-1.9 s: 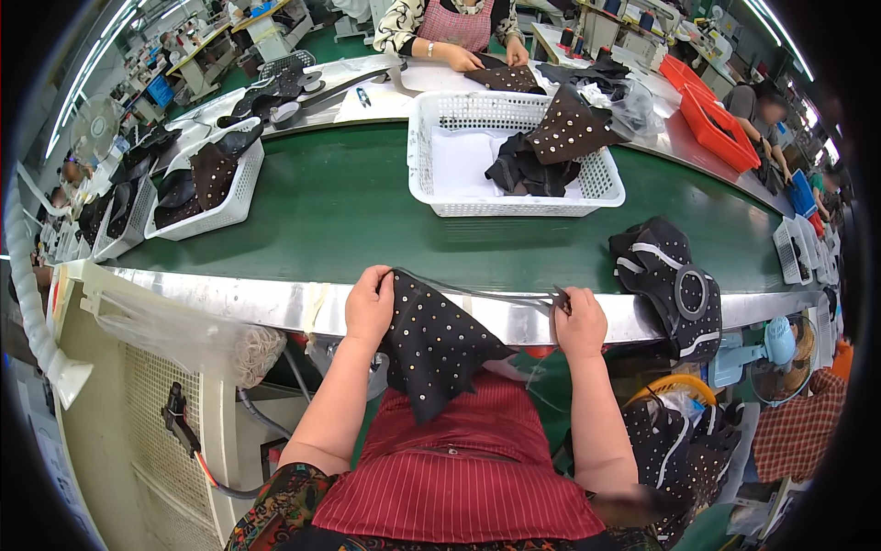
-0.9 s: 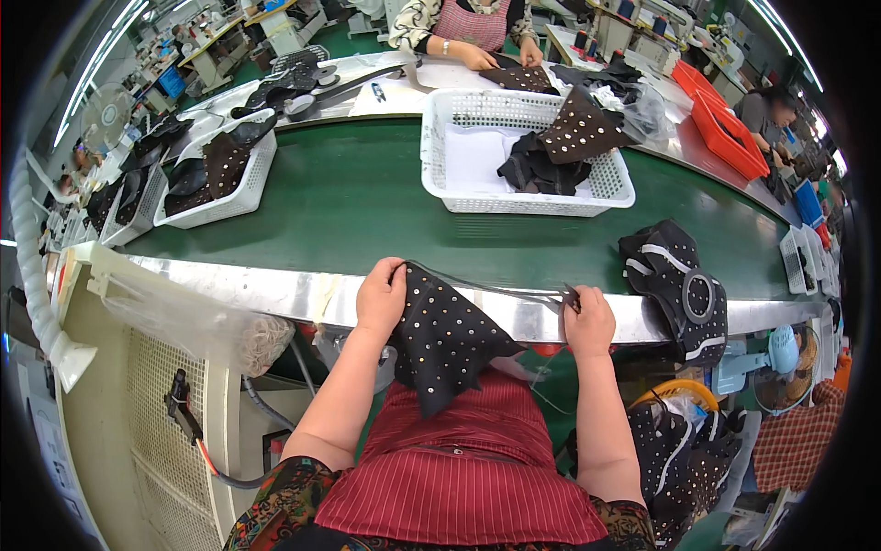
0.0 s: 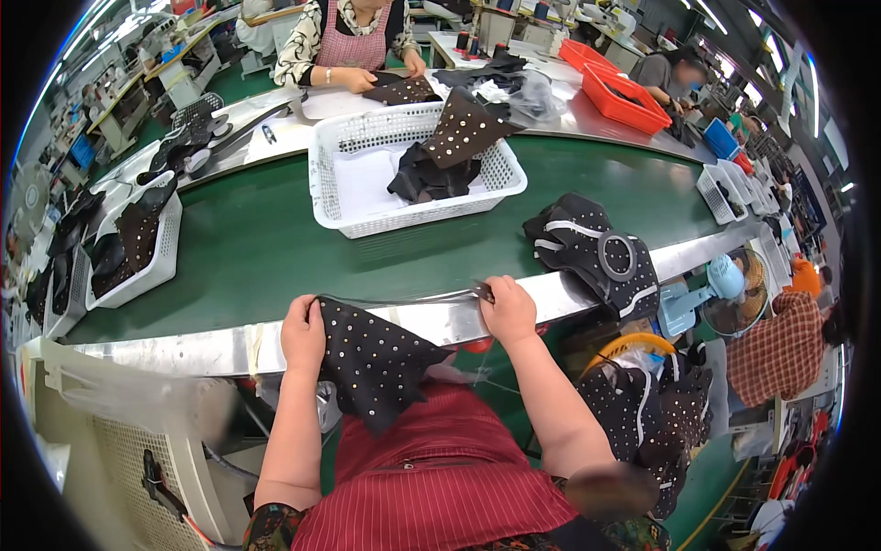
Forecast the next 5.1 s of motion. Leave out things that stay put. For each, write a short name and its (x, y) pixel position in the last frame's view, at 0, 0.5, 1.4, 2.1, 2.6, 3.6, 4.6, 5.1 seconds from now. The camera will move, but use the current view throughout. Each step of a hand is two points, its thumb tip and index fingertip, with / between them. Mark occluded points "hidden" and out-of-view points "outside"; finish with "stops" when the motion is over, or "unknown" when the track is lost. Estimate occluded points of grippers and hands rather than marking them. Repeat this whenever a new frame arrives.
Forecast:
black studded shoe upper piece: (373, 361) (377, 355) (374, 353) (376, 355) (373, 363) (378, 365) (391, 354) (383, 347)
dark metal thread snips: (485, 291) (490, 289) (591, 310) hidden hidden hidden hidden hidden
thin black tape strip: (402, 302) (408, 300) (447, 325) hidden hidden hidden hidden hidden
left hand: (317, 302)/(315, 298) (322, 298)/(319, 293) (320, 294)/(318, 291) (319, 295)/(317, 291) (320, 316)/(318, 311) (314, 337)/(311, 331) (325, 309)/(322, 304) (322, 301)/(319, 296)
right hand: (487, 297)/(490, 287) (491, 295)/(493, 286) (601, 307)/(593, 302) (525, 412)/(525, 410) unknown

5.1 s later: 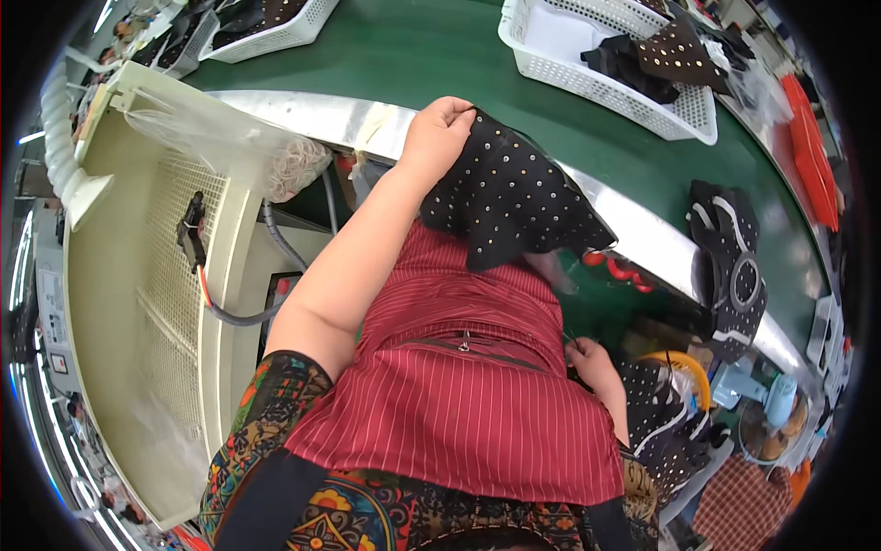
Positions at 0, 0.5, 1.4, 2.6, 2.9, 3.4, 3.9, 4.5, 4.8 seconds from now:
black studded shoe upper piece: (507, 193) (493, 227) (460, 223) (492, 199) (562, 182) (508, 189) (481, 202) (474, 215) (472, 217)
dark metal thread snips: hidden (569, 226) (562, 277) (603, 333) (679, 349) (709, 285) (534, 188) (505, 170) (503, 163)
thin black tape strip: hidden (527, 196) (516, 227) (533, 259) (579, 197) (470, 155) (476, 181) (465, 175) (463, 173)
left hand: (472, 114)/(471, 109) (479, 183)/(486, 177) (426, 180)/(432, 173) (436, 150)/(452, 139) (468, 75)/(485, 69) (440, 151)/(447, 149) (448, 176)/(455, 166) stops
right hand: (568, 349)/(567, 351) (543, 220)/(554, 189) (547, 281)/(556, 267) (594, 334)/(603, 323) (670, 328)/(675, 327) (694, 271)/(703, 263) (500, 187)/(501, 171) (469, 194)/(480, 189) (467, 181)/(470, 180)

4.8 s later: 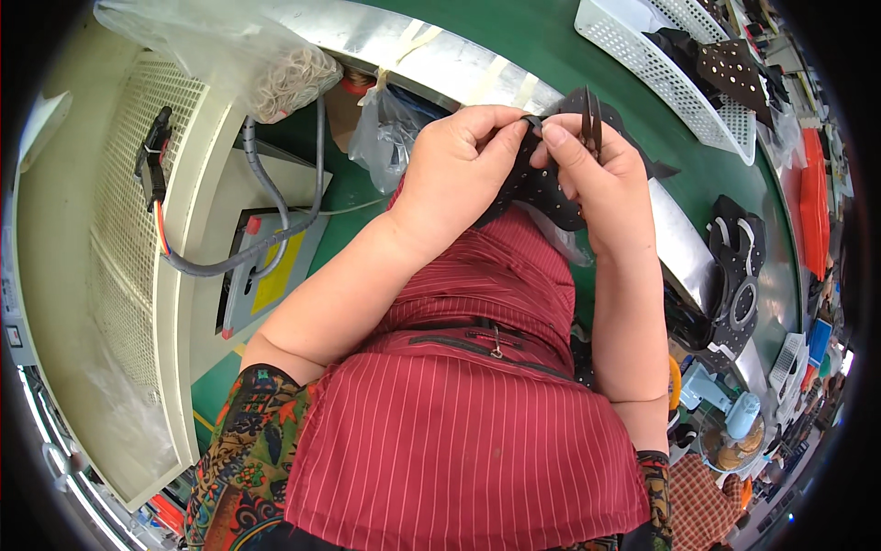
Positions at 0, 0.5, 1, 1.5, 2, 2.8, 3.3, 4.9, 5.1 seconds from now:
dark metal thread snips: (592, 127) (600, 129) (593, 130) (570, 135) (575, 131) (580, 130) (560, 126) (585, 138) (573, 126)
thin black tape strip: (534, 124) (535, 126) (534, 127) (516, 131) (521, 130) (520, 121) hidden (522, 141) (516, 135)
left hand: (518, 129)/(519, 117) (520, 129)/(521, 118) (522, 135)/(525, 123) (503, 130)/(503, 125) (507, 133)/(514, 130) (494, 122)/(497, 120) (489, 134)/(488, 131) (482, 149)/(498, 130) (482, 149)/(501, 125)
right hand: (544, 136)/(542, 134) (551, 138)/(551, 137) (547, 135)/(541, 131) (529, 140)/(525, 139) (536, 139)/(531, 136) (544, 133)/(548, 133) (537, 130)/(546, 128) (556, 146)/(562, 134) (548, 135)/(552, 130)

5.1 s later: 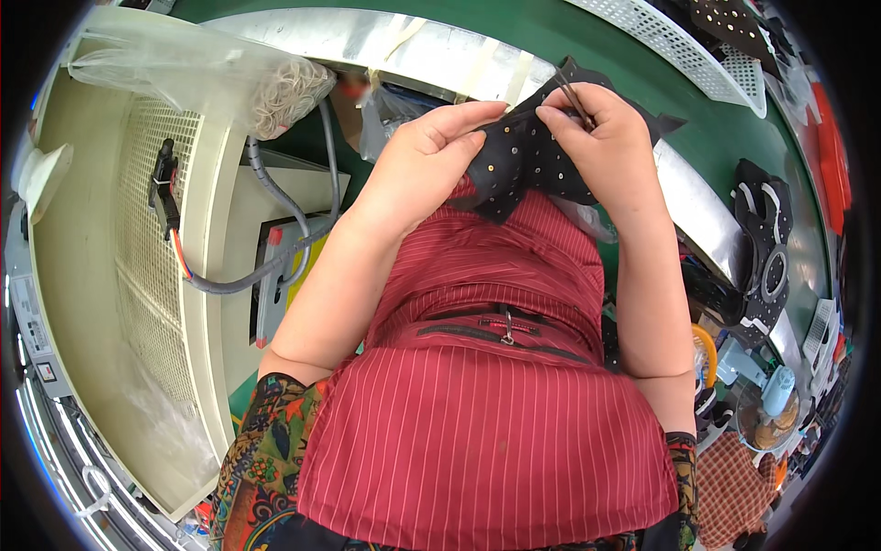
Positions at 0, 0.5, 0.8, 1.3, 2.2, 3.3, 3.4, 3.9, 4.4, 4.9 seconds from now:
black studded shoe upper piece: (534, 154) (535, 158) (524, 164) (520, 172) (523, 158) (516, 160) (516, 160) (521, 151) (547, 136) (550, 125)
dark metal thread snips: (574, 102) (554, 105) (532, 113) (525, 130) (556, 94) (533, 121) (538, 116) (537, 88) (513, 115) (498, 114)
thin black tape strip: (516, 118) (502, 127) (495, 131) (484, 137) (502, 123) (498, 114) (500, 113) (501, 106) hidden hidden
left hand: (481, 138)/(499, 110) (478, 146)/(499, 108) (479, 147)/(491, 117) (495, 144)/(498, 138) (489, 152)/(507, 119) (494, 124)/(500, 117) (495, 124)/(502, 117) (497, 128)/(507, 114) (486, 139)/(488, 132) (480, 135)/(488, 130)
right hand: (549, 114)/(554, 108) (534, 109)/(533, 95) (529, 126)/(531, 117) (522, 139)/(526, 131) (538, 106)/(550, 98) (521, 128)/(524, 118) (522, 129)/(525, 119) (518, 103)/(525, 100) (505, 130)/(513, 120) (497, 131)/(507, 124)

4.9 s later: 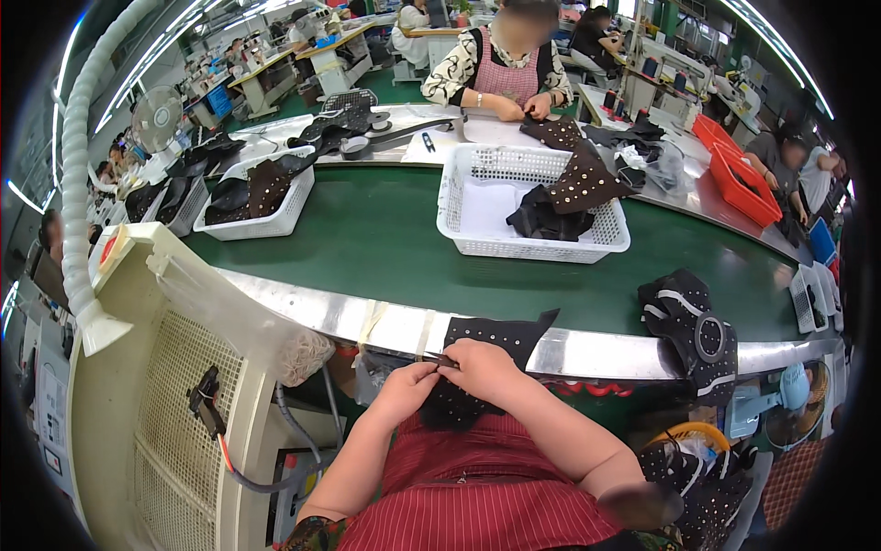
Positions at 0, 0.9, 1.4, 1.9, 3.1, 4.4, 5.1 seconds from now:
black studded shoe upper piece: (479, 355) (475, 366) (475, 367) (479, 367) (473, 368) (468, 364) (461, 375)
dark metal thread snips: (443, 360) (592, 355) hidden hidden (517, 354) (466, 368) (469, 343)
thin black tape strip: hidden (509, 364) (491, 368) (493, 372) hidden (446, 364) (446, 363)
left hand: (436, 375)/(441, 371) (430, 367)/(435, 358) (431, 361)/(435, 354) (427, 369)/(431, 363) (437, 364)/(441, 356) (440, 370)/(442, 358) (441, 374)/(443, 363)
right hand: (444, 371)/(451, 364) (583, 371)/(588, 357) (769, 453)/(803, 379) unknown

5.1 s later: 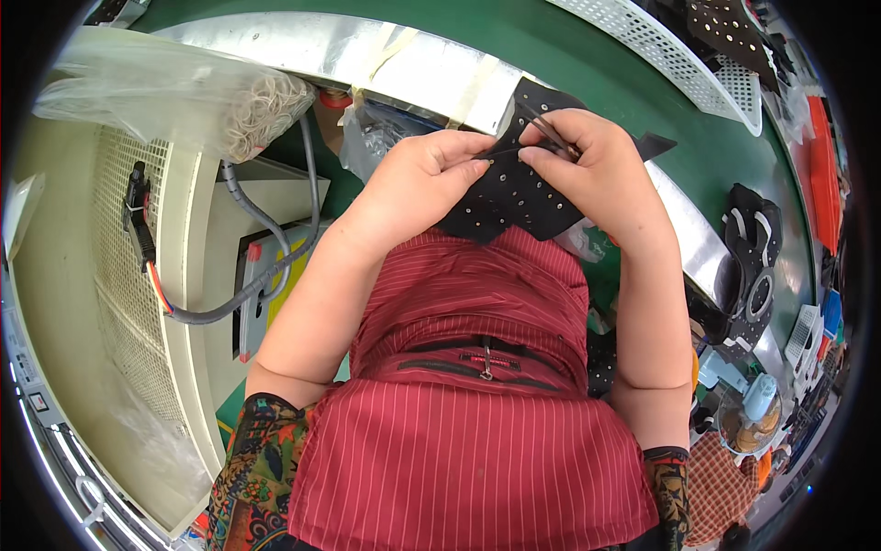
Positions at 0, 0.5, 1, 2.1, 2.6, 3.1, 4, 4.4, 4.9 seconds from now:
black studded shoe upper piece: (520, 179) (521, 178) (513, 182) (518, 186) (520, 195) (529, 207) (518, 183) (522, 182) (524, 190)
dark metal thread snips: (552, 135) (544, 119) (520, 125) (525, 112) (516, 128) (588, 172) (525, 100) (516, 94) (522, 106)
thin black tape strip: (501, 152) (500, 138) (490, 139) (496, 132) hidden hidden (493, 129) (491, 130) (492, 137)
left hand: (487, 168)/(491, 148) (482, 167)/(494, 145) (475, 157)/(480, 146) (499, 151)/(500, 140) (484, 163)/(487, 149) (497, 166)/(493, 159) (480, 150)/(484, 148) (480, 150)/(484, 149) (492, 152)/(496, 154)
right hand: (536, 156)/(540, 146) (525, 137)/(529, 133) (513, 145)/(523, 142) (512, 127)/(519, 126) (504, 148)/(513, 139) (560, 176)/(560, 166) (518, 114)/(526, 112) (515, 115)/(523, 111) (513, 127)/(518, 123)

